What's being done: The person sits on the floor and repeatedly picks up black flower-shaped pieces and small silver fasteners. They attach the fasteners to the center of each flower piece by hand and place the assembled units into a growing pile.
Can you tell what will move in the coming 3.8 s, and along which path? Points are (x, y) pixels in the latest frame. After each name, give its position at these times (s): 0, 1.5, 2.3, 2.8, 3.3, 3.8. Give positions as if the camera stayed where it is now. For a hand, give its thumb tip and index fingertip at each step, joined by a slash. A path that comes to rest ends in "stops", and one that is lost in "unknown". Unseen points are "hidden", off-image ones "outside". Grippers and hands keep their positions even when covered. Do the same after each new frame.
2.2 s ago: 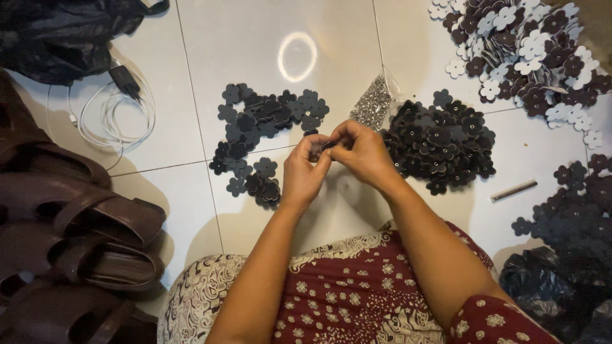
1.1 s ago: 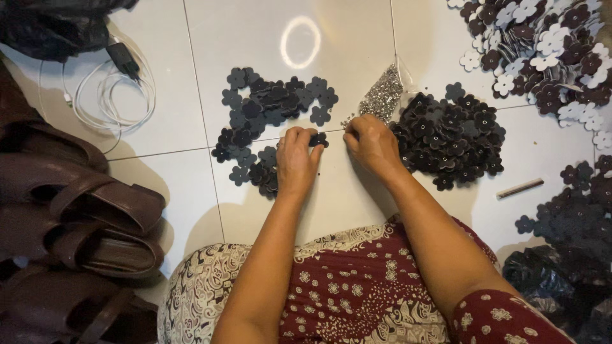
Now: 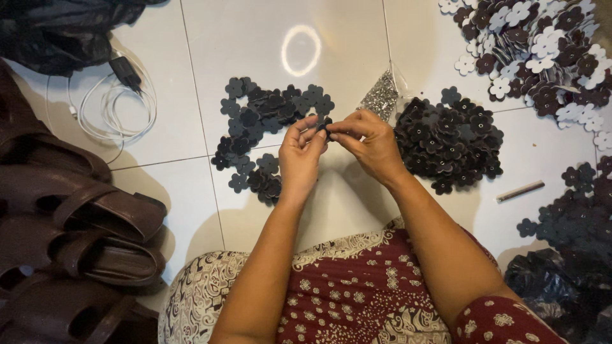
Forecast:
black flower piece: (324, 127) (331, 130) (334, 150) hidden hidden hidden
black flower piece: (316, 121) (316, 121) (316, 121) (317, 134) (317, 148) (313, 147)
left hand: (322, 133)/(317, 119) (327, 137)/(321, 121) (337, 155)/(330, 132) (327, 137)/(329, 122) (322, 155)/(313, 137) (319, 154)/(308, 138)
right hand: (334, 137)/(329, 127) (337, 133)/(340, 119) (343, 153)/(342, 136) (403, 127)/(400, 122) (355, 132)/(357, 127) (350, 129)/(352, 125)

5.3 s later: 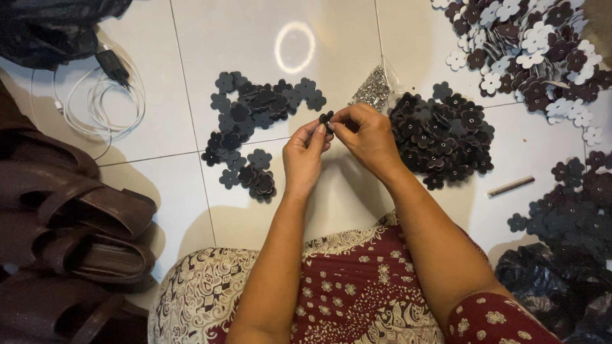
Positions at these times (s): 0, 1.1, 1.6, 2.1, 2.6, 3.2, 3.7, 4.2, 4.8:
black flower piece: (326, 120) (330, 123) (330, 129) (345, 137) hidden hidden hidden hidden hidden
black flower piece: (259, 160) (259, 160) (259, 160) (259, 160) (260, 154) (290, 142) (302, 128) (317, 127) (319, 127)
left hand: (321, 128)/(324, 121) (325, 128)/(328, 124) (325, 135)/(325, 130) (326, 142)/(325, 131) (269, 162)/(258, 149) (297, 140)/(294, 137) (304, 135)/(284, 112) (311, 131)/(301, 110) (314, 130)/(302, 107)
right hand: (334, 124)/(336, 120) (335, 129)/(341, 121) (333, 134)/(336, 122) (351, 138)/(350, 121) (386, 116)/(392, 103) (317, 143)/(317, 139) (331, 124)/(327, 123) (323, 130)/(321, 127) (324, 132)/(322, 127)

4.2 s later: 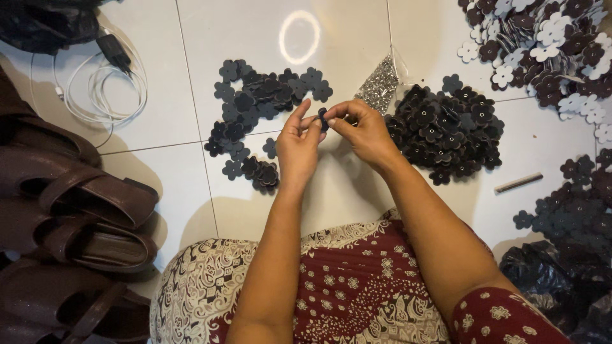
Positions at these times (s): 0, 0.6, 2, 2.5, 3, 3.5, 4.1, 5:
black flower piece: (271, 147) (271, 147) (275, 144) (280, 144) (312, 137) (318, 123) (325, 120) (327, 120)
left hand: (318, 122)/(307, 100) (321, 121)/(309, 97) (287, 147)/(271, 131) (284, 152)/(278, 137) (309, 127)/(309, 124) (317, 129)/(301, 107) (320, 125)/(308, 104) (323, 127)/(312, 105)
right hand: (330, 122)/(328, 119) (331, 123)/(329, 118) (379, 109)/(381, 102) (355, 116)/(357, 112) (335, 129)/(335, 124) (332, 126)/(331, 120) stops

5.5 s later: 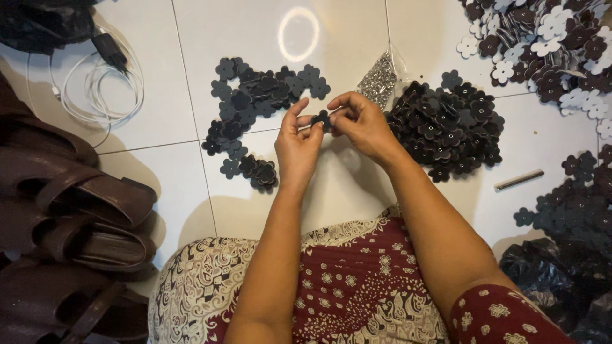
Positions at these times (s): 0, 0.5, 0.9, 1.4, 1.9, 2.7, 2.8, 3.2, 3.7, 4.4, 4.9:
small stack of black flower pieces: (258, 172) (258, 172) (258, 172) (261, 175) (272, 160) (307, 146) (307, 146) hidden hidden hidden hidden
black flower piece: hidden hidden hidden hidden hidden (324, 133) (326, 133) (326, 132) (323, 134) (319, 120) (318, 120)
left hand: (319, 126)/(305, 102) (325, 136)/(316, 110) (329, 136)/(322, 109) (256, 169)/(241, 155) (278, 168)/(263, 147) (311, 137)/(300, 126) (311, 134)/(301, 126) (323, 134)/(312, 119) (320, 134)/(317, 129) (314, 126)/(305, 111) (316, 126)/(307, 108)
right hand: (333, 119)/(331, 110) (331, 133)/(331, 119) (340, 133)/(338, 117) (418, 96)/(423, 83) (344, 118)/(344, 112) (342, 125)/(344, 117) (342, 124)/(344, 117) (348, 122)/(347, 114) (349, 122)/(348, 116) (346, 122)/(347, 116) (328, 124)/(325, 118)

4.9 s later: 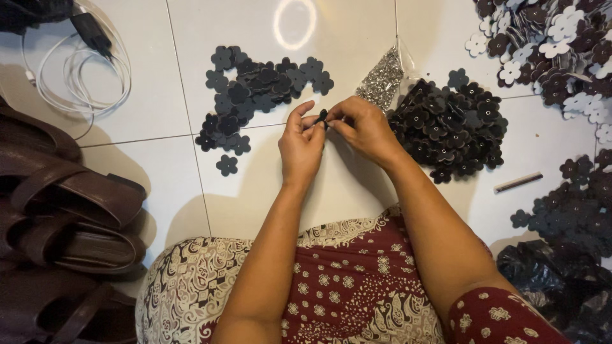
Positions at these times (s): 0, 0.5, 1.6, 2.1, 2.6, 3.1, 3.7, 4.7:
black flower piece: (322, 118) (326, 119) (338, 136) hidden hidden hidden hidden hidden
black flower piece: hidden hidden hidden hidden (309, 136) (312, 122) (315, 122) (325, 122)
left hand: (320, 125)/(311, 105) (324, 124)/(315, 102) (334, 139)/(330, 107) (310, 134)/(302, 123) (316, 144)/(307, 125) (311, 124)/(309, 118) (311, 126)/(307, 112) (321, 131)/(316, 108)
right hand: (333, 123)/(330, 117) (333, 125)/(336, 116) (344, 134)/(339, 122) (347, 119)/(350, 115) (349, 122)/(352, 115) (360, 117)/(358, 112) (355, 119)/(355, 114) (333, 128)/(332, 121)

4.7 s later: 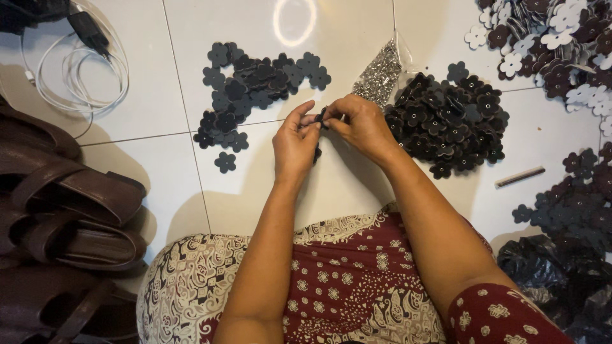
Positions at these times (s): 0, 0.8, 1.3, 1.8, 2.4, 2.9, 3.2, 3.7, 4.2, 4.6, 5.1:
black flower piece: (321, 118) (328, 120) (353, 137) hidden hidden hidden hidden hidden hidden hidden hidden
black flower piece: hidden hidden hidden (302, 136) (302, 133) (299, 118) (304, 115) (312, 114) (316, 116) (319, 116) (324, 119)
left hand: (317, 126)/(312, 104) (322, 128)/(321, 101) (327, 130)/(320, 103) (294, 131)/(290, 122) (307, 136)/(303, 127) (304, 112)/(303, 116) (307, 118)/(293, 103) (311, 123)/(294, 96) (316, 123)/(295, 92) (318, 125)/(300, 92) (321, 126)/(304, 90)
right hand: (329, 123)/(328, 116) (332, 126)/(332, 113) (351, 129)/(350, 123) (339, 117)/(342, 112) (339, 118)/(342, 114) (334, 119)/(338, 114) (329, 118)/(331, 115) (327, 118)/(330, 114) (325, 120)/(327, 114) (327, 122)/(331, 114) (331, 122)/(328, 109)

